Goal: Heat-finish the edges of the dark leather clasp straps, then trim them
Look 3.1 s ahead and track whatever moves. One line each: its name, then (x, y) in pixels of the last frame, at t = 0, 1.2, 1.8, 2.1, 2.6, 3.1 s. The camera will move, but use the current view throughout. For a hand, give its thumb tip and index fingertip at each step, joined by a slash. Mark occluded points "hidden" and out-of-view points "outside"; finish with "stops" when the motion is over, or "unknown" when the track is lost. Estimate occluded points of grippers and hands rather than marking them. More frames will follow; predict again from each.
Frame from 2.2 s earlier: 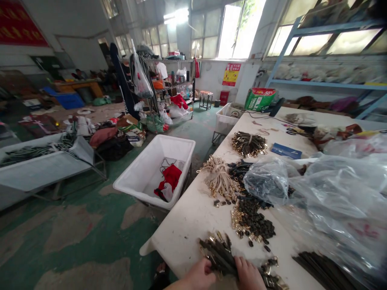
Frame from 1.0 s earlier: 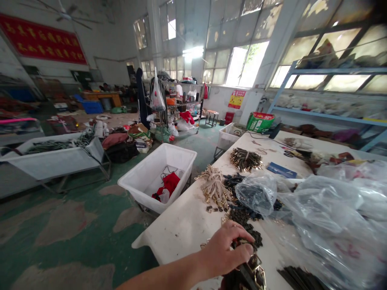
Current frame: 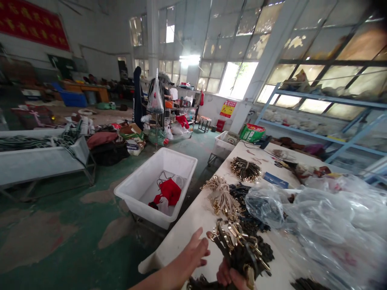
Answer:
bundle of dark leather straps with gold clasps: (239, 252) (90, 172) (74, 147) (100, 134) (128, 121) (151, 114)
left hand: (204, 233)/(201, 223) (85, 168)/(91, 166) (71, 140)/(76, 143) (100, 129)/(103, 130) (126, 120)/(130, 119) (150, 110)/(152, 113)
right hand: (222, 264)/(217, 274) (91, 174)/(93, 175) (78, 146)/(78, 148) (103, 132)/(101, 135) (126, 121)/(128, 123) (150, 116)/(152, 117)

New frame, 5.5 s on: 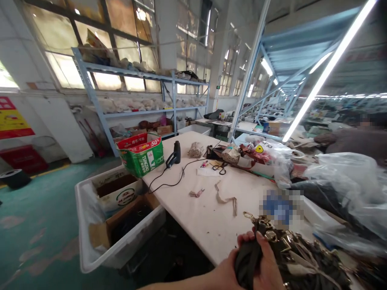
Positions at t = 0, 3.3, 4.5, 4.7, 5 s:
bundle of dark leather straps with gold clasps: (249, 259) (211, 201) stops
small metal thread snips: (197, 193) (197, 193) (197, 193) (211, 217) (236, 242)
left hand: outside/(246, 251) (240, 156)/(243, 151) (198, 178)/(197, 181) (209, 191)/(208, 195) (215, 197)/(215, 199)
right hand: (256, 234)/(253, 234) (220, 202)/(215, 205) (210, 194)/(207, 197) (212, 193)/(207, 196) (227, 203)/(226, 207)

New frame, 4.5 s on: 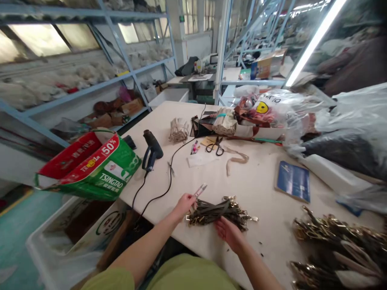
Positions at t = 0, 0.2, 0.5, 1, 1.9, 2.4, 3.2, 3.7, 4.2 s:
small metal thread snips: (197, 194) (223, 222) (266, 245) (282, 260) (311, 259) (309, 260) (319, 264) (325, 264) (323, 269)
single dark leather strap with gold clasps: hidden hidden hidden hidden (275, 235) (279, 245) (287, 253) (290, 257) outside
left hand: (195, 197)/(195, 200) (221, 226)/(220, 229) (230, 225)/(229, 224) (236, 213)/(235, 212) (269, 237)/(268, 242) (284, 244)/(280, 248) (301, 248)/(294, 250) (301, 248)/(293, 249) (294, 244)/(303, 254)
right hand: (220, 216)/(216, 217) (226, 225)/(217, 224) (255, 240)/(251, 236) (282, 261)/(266, 257) (302, 264)/(299, 246) (308, 270)/(297, 251) (313, 272)/(305, 256) (319, 271)/(308, 256) (312, 270)/(302, 251)

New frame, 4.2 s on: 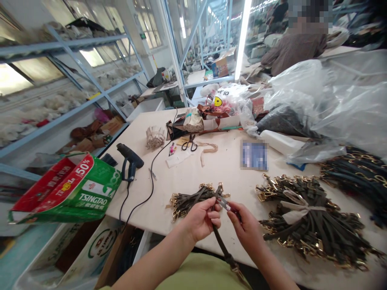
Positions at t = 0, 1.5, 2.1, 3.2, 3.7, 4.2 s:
small metal thread snips: (229, 208) (231, 191) (228, 207) (247, 206) (312, 214) (309, 202)
single dark leather strap with gold clasps: (217, 230) (204, 227) (216, 209) (233, 204) (291, 240) (285, 239)
left hand: (216, 199)/(218, 203) (213, 203)/(217, 205) (217, 205)/(222, 205) (232, 206)/(228, 208) (301, 280)/(283, 262) (283, 281)/(274, 270)
right hand: (230, 213)/(227, 204) (230, 194)/(230, 188) (230, 213)/(228, 207) (252, 212)/(248, 208) (300, 216)/(298, 221) (297, 203)/(293, 207)

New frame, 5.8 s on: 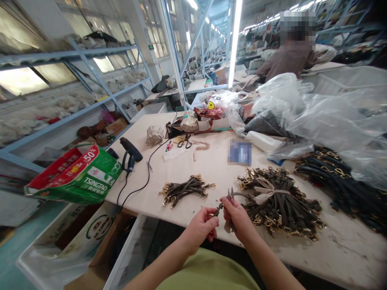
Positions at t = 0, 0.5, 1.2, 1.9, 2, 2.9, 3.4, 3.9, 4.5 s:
small metal thread snips: (231, 199) (225, 204) (230, 210) (224, 211) (223, 211) (223, 206) (226, 204) (235, 196) (216, 215)
single dark leather strap with gold clasps: (220, 208) (210, 207) (217, 207) (214, 207) (213, 207) (210, 203) (215, 201) (219, 204) (210, 205)
left hand: (218, 220)/(217, 214) (213, 210)/(214, 210) (219, 214)/(222, 213) (215, 213)/(218, 212) (214, 213)/(217, 211) (212, 208)/(214, 207) (216, 206)/(219, 206) (219, 214)/(222, 210) (213, 192)/(217, 192)
right hand: (224, 199)/(222, 202) (226, 209)/(225, 204) (233, 217)/(230, 210) (228, 217)/(224, 210) (227, 217)/(223, 210) (227, 214)/(224, 207) (230, 211)/(225, 206) (230, 196)/(229, 201) (214, 217)/(215, 220)

